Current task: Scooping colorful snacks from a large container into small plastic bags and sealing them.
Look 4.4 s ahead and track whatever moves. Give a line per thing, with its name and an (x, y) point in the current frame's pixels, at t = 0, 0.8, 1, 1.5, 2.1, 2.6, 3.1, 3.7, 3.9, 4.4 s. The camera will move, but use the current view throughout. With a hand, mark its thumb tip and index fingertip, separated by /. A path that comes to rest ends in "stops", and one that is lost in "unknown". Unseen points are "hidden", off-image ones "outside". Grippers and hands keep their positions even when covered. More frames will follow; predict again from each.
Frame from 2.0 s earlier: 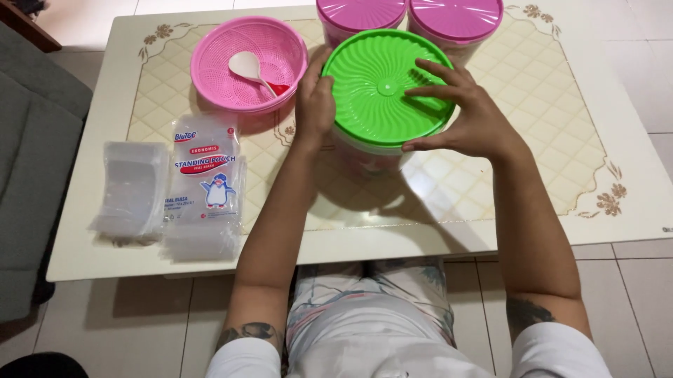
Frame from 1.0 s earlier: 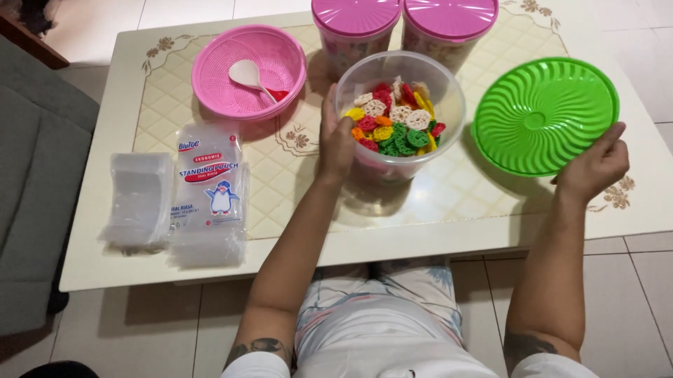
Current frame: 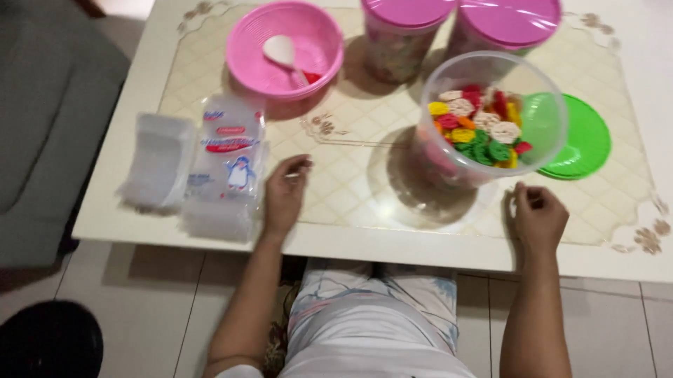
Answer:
large clear snack container: (478, 126) (478, 126) (478, 126) (478, 126) (478, 126) (478, 126) (478, 126) (478, 126) (478, 126) (500, 126)
small clear plastic bag: hidden hidden hidden hidden (225, 204) (237, 198) (257, 201) (325, 188) (346, 176) (354, 187)
left hand: (304, 168)/(307, 158) (246, 201)/(214, 182) (232, 196)/(210, 181) (223, 193)/(208, 180) (224, 193)/(209, 180) (229, 200)/(207, 184) (232, 202)/(208, 183) (316, 184)/(310, 152) (350, 195)/(341, 166) (351, 194)/(339, 166)
right hand: (520, 185)/(520, 196) (272, 244)/(256, 219) (255, 245)/(239, 219) (244, 241)/(236, 207) (246, 229)/(230, 212) (257, 227)/(244, 218) (275, 224)/(262, 221) (368, 213)/(346, 185) (395, 178)/(385, 170) (458, 163)/(475, 158)

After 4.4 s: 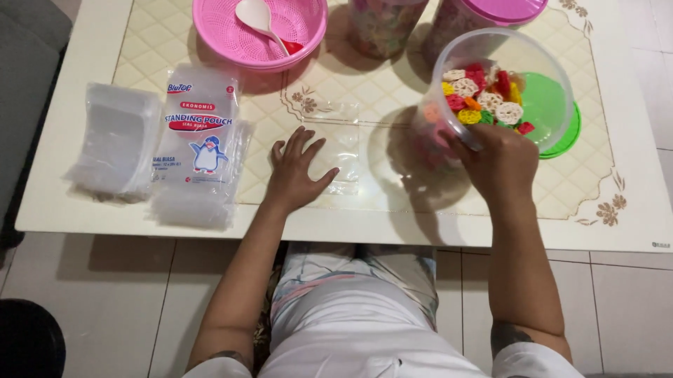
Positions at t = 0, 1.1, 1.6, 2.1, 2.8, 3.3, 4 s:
large clear snack container: (491, 103) (505, 104) stops
large white spoon: (261, 21) (261, 21) (293, 40) (301, 35) (368, 77) (515, 88) (543, 70)
pink strainer basket: (260, 21) (291, 38) stops
left hand: (337, 173)/(324, 144) (288, 87)/(291, 104) (316, 78)/(300, 72) (315, 95)/(312, 101) (291, 146)/(288, 140) (283, 150)/(285, 142) (285, 152)/(288, 144)
right hand: (449, 141)/(466, 135) (339, 190)/(343, 168) (349, 187)/(353, 170) (353, 120)/(349, 108) (372, 106)/(365, 107) (525, 122)/(496, 124) (560, 82)/(569, 89)

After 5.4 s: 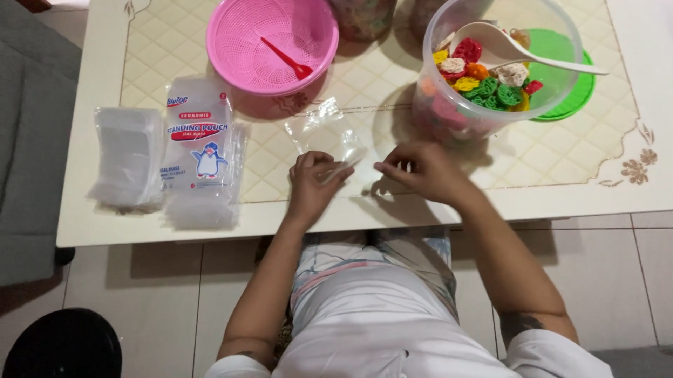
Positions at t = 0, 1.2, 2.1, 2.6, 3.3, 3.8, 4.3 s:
small clear plastic bag: (326, 139) (336, 162) (336, 158) (338, 160) (334, 156) stops
left hand: (352, 173)/(344, 170) (374, 205)/(337, 129) (365, 188)/(344, 124) (354, 186)/(340, 115) (360, 175)/(342, 122) (359, 176)/(345, 117) (356, 174)/(349, 121)
right hand: (379, 172)/(381, 170) (357, 159)/(369, 144) (356, 157)/(351, 154) (354, 166)/(351, 156) (357, 153)/(358, 145) (358, 153)/(359, 149) (351, 157)/(352, 151)

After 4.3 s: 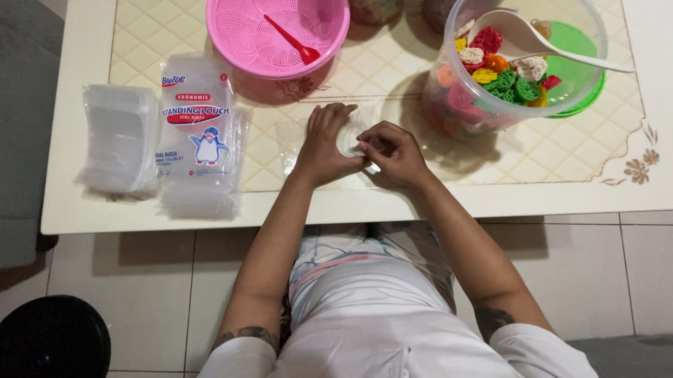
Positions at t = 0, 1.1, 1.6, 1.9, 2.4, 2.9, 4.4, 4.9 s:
large white spoon: (528, 42) (517, 35) (526, 25) (525, 27) (523, 21) (419, 78) (524, 31) (529, 31)
small clear plastic bag: (336, 142) (345, 137) (343, 135) (338, 136) (332, 137) (330, 129) stops
red lattice snack: (486, 41) (486, 39) (489, 28) (490, 31) (483, 24) (384, 84) (325, 131) (327, 132)
left hand: (363, 163)/(358, 107) (374, 156)/(353, 100) (373, 154)/(351, 99) (373, 151)/(349, 99) (369, 145)/(342, 95) (362, 138)/(328, 89) stops
right hand: (359, 146)/(360, 140) (549, 36)/(546, 34) (558, 30)/(557, 33) (560, 33)/(565, 36) (558, 28)/(564, 34) (448, 78)/(446, 84) (554, 35)/(563, 44) (548, 32)/(570, 36)

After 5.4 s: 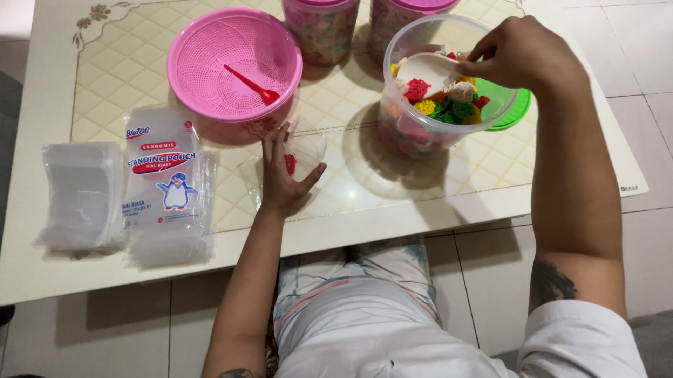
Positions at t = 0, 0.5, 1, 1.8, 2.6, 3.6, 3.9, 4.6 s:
large white spoon: (439, 71) (446, 73) (421, 63) (321, 123) (461, 64) (441, 76) (442, 84) (451, 61)
red lattice snack: (416, 89) (417, 80) (389, 70) (294, 159) (288, 160) stops
orange lattice snack: hidden hidden hidden hidden (414, 80) hidden hidden (425, 65)
right hand: (458, 69)/(473, 69) (467, 72)/(486, 80) (452, 60)/(468, 73) (336, 112)/(361, 110) (480, 60)/(498, 60) (459, 76)/(474, 72) (457, 83)/(472, 81) (474, 61)/(490, 70)

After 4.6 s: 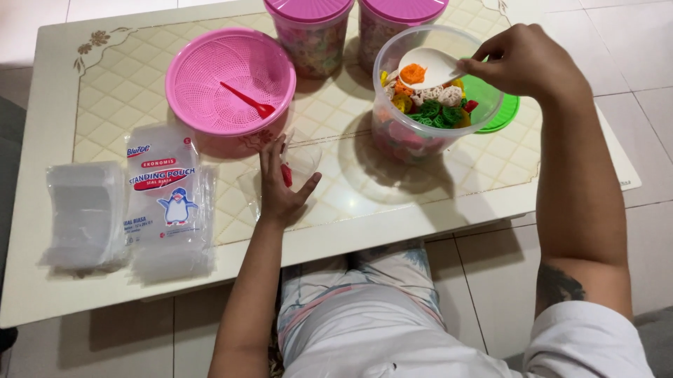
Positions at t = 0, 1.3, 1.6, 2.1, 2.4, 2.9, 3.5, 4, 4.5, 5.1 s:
large white spoon: (437, 68) (434, 51) (451, 69) (474, 72) (477, 71) (474, 72) (469, 81) (455, 90) (436, 75) (327, 126)
orange lattice snack: (413, 73) (289, 175) stops
white lattice snack: hidden (448, 98) (448, 98) (448, 98) (448, 98) (448, 98) (445, 100) (432, 106) (410, 85) (312, 147)
right hand: (460, 67)/(476, 75) (456, 50)/(476, 53) (472, 63)/(488, 63) (496, 67)/(515, 69) (501, 67)/(519, 68) (498, 69)/(514, 68) (491, 76)/(508, 75) (475, 87)/(492, 88) (458, 74)/(477, 88) (347, 117)/(364, 118)

